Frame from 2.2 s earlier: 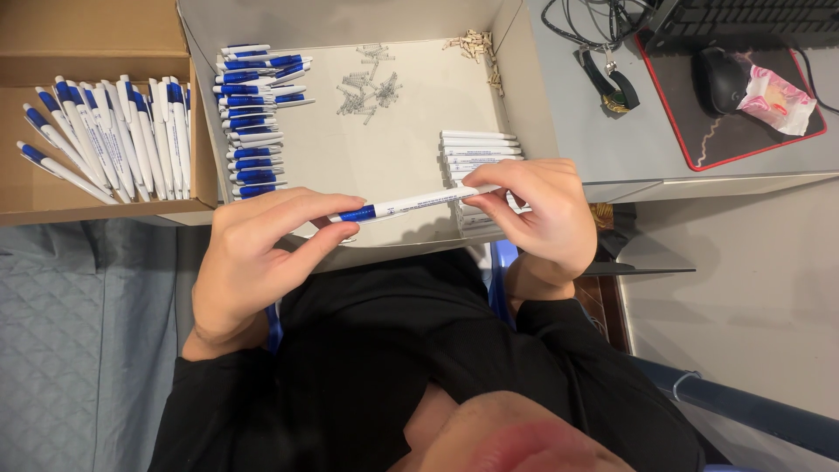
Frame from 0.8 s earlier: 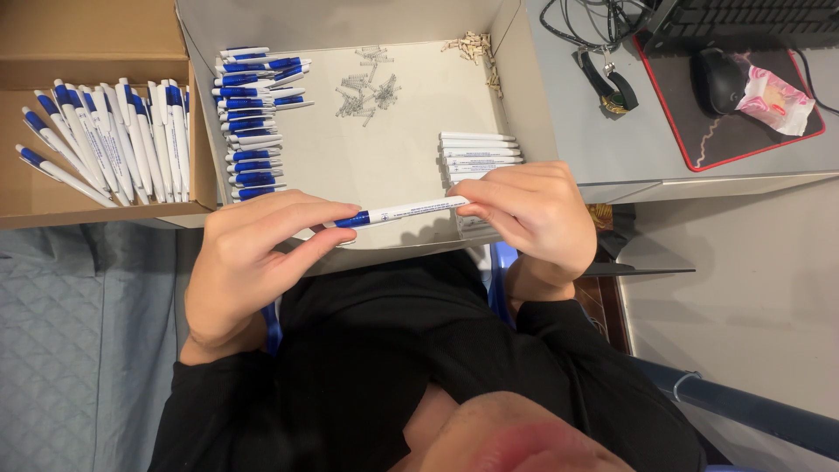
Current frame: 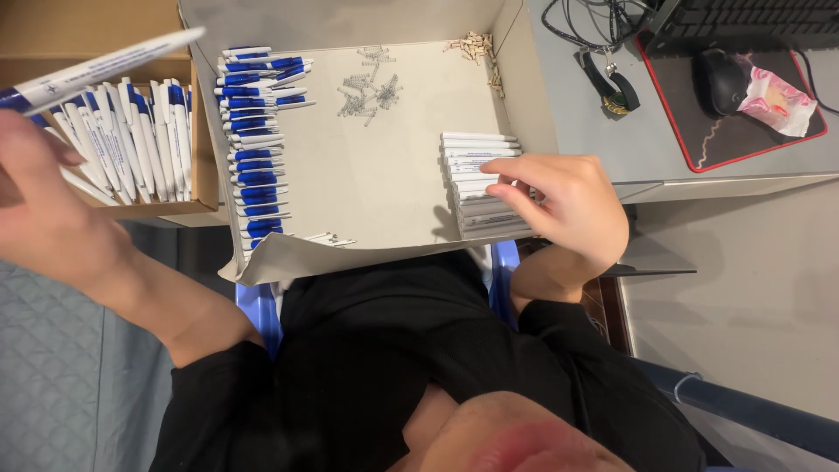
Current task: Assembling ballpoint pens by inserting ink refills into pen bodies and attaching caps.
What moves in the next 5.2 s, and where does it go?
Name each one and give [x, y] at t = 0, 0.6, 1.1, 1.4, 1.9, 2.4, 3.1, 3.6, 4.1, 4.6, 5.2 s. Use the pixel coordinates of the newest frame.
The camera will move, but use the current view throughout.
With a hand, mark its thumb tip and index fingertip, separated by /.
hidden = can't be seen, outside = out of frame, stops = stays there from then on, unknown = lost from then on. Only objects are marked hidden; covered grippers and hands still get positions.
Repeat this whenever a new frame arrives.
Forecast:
white pen with blue grip: [94, 71] [81, 92] [150, 147] [150, 147] hidden hidden hidden hidden hidden hidden hidden
left hand: [5, 120]/[53, 152] [11, 64]/[47, 96] [99, 74]/[93, 64] [126, 82]/[130, 80] [208, 96]/[210, 93] [330, 208]/[334, 202] [311, 228]/[307, 239] [335, 225]/[322, 237] [368, 166]/[358, 175] [367, 130]/[358, 113] [351, 122]/[343, 119]

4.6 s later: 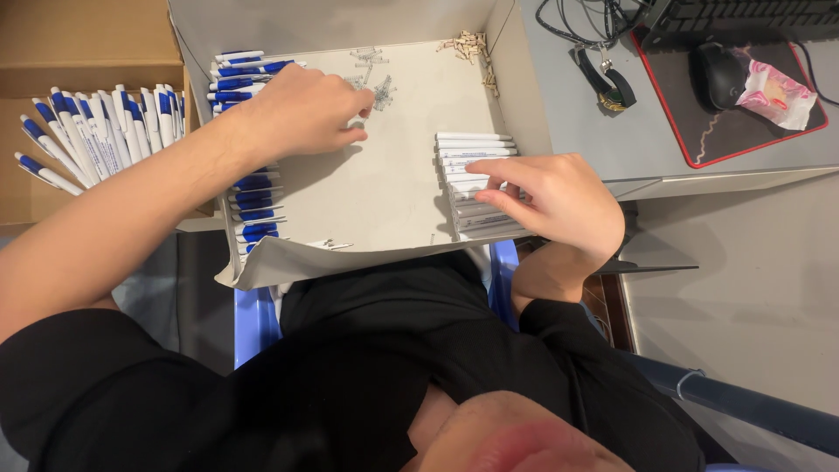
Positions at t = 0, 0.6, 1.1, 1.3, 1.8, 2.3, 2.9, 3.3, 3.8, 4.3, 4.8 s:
left hand: [361, 132]/[352, 115] [345, 124]/[337, 121] [354, 120]/[349, 108] [352, 117]/[348, 104] [328, 108]/[336, 107] [328, 109]/[339, 108] [335, 108]/[349, 101] [336, 104]/[350, 98] [323, 92]/[341, 83] [337, 75]/[346, 79] [447, 187]/[429, 192]

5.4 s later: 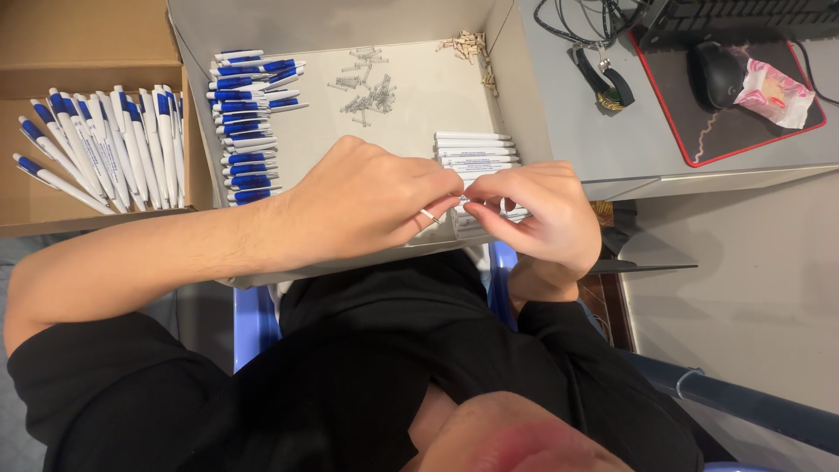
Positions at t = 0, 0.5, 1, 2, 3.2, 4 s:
thin white ink refill: [429, 215] hidden hidden hidden [451, 196] [444, 188]
small metal spring: [464, 199] [479, 196] [480, 199] [470, 201] [465, 198] [450, 186]
left hand: [451, 197]/[433, 201] [433, 198]/[434, 191] [418, 191]/[429, 192] [438, 194]/[426, 196] [439, 202]/[427, 200] [433, 193]/[425, 188]
right hand: [468, 197]/[475, 199] [482, 190]/[491, 194] [481, 192]/[493, 202] [471, 195]/[483, 202] stops

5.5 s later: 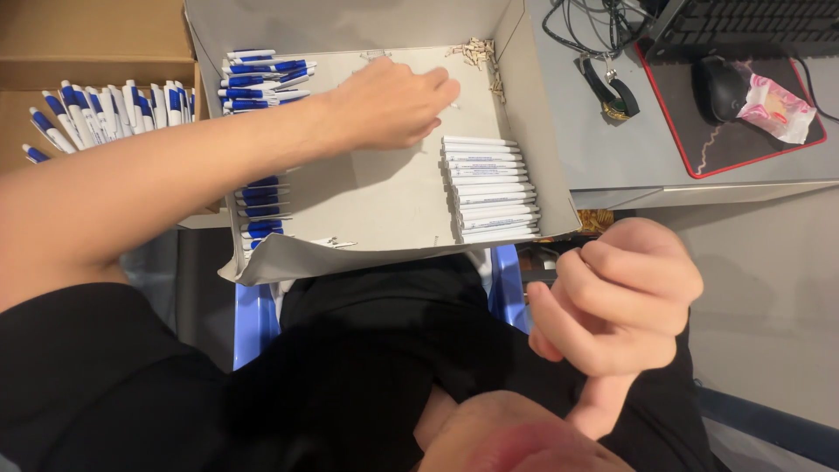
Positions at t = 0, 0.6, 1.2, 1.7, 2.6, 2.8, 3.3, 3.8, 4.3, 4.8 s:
thin white ink refill: [451, 106] hidden hidden [459, 108] [401, 161] [393, 137] [406, 204] [411, 209] [391, 163] [393, 167]
small metal spring: hidden hidden hidden hidden [410, 163] [400, 139] [401, 147] [401, 155] [402, 164] [401, 168]
white pen barrel: [480, 140] [480, 140] [481, 140] [456, 119] [392, 166] [371, 182] [401, 231] [404, 218] [394, 177] [405, 171]
left hand: [435, 119]/[428, 100] [433, 131]/[443, 131] [433, 127]/[443, 131] [408, 96]/[434, 98] [342, 144]/[364, 152] [354, 132]/[356, 134] [392, 230]/[390, 197] [383, 211]/[394, 201] [386, 181]/[378, 166] [393, 182]/[386, 172]
right hand: [566, 337]/[543, 330] [593, 302]/[554, 299] [573, 356]/[535, 313] [515, 304]/[476, 330] [426, 181]/[410, 146] [425, 176]/[413, 148] [426, 185]/[428, 175] [434, 170]/[433, 173] [432, 193]/[406, 173] [428, 169]/[402, 158]

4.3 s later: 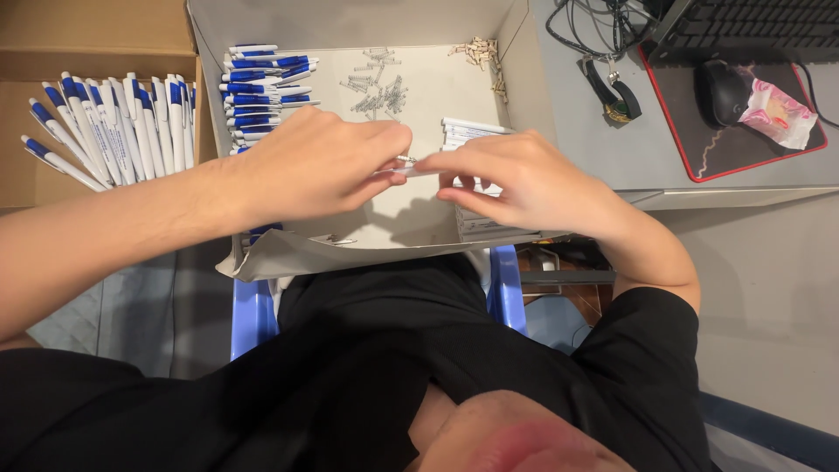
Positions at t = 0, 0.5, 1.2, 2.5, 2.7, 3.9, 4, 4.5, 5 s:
white pen barrel: [412, 170] [427, 161] [443, 161] [448, 172] [439, 178] hidden hidden [383, 191] [385, 190]
left hand: [396, 177]/[387, 162] [404, 178]/[397, 167] [333, 157]/[383, 140] [393, 162]/[418, 170] [412, 174]/[399, 172] [391, 175]/[391, 171] [390, 174]/[390, 173] [390, 167]/[377, 175] [374, 156]/[374, 172]
right hand: [443, 189]/[417, 169] [440, 165]/[414, 154] [435, 165]/[424, 163] [428, 174]/[460, 183] [439, 157]/[433, 154] [504, 65]/[495, 80] [508, 67]/[496, 81] [509, 69]/[493, 83] [506, 70]/[489, 81]

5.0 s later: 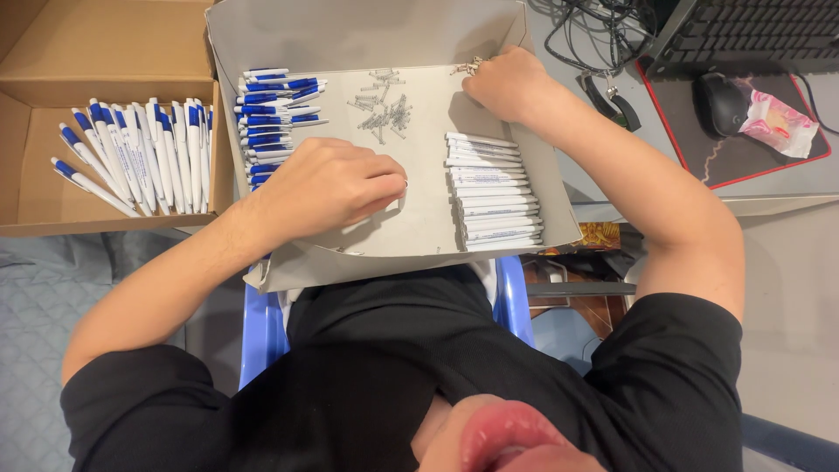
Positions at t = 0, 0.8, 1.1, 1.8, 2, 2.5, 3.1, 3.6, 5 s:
left hand: [381, 173]/[380, 188] [389, 181]/[380, 193] [390, 182]/[382, 194] [394, 185]/[378, 191] [392, 185]/[379, 190] [395, 188]/[379, 192] [397, 190]/[380, 192] [399, 189]/[383, 189] [400, 202]/[392, 183]
right hand: [507, 88]/[491, 99] [495, 95]/[488, 97] [496, 101]/[490, 104] [510, 91]/[494, 110] [507, 91]/[494, 109] [491, 103]/[486, 114] [476, 110]/[485, 119] [476, 101]/[473, 102] [412, 191]/[409, 195]

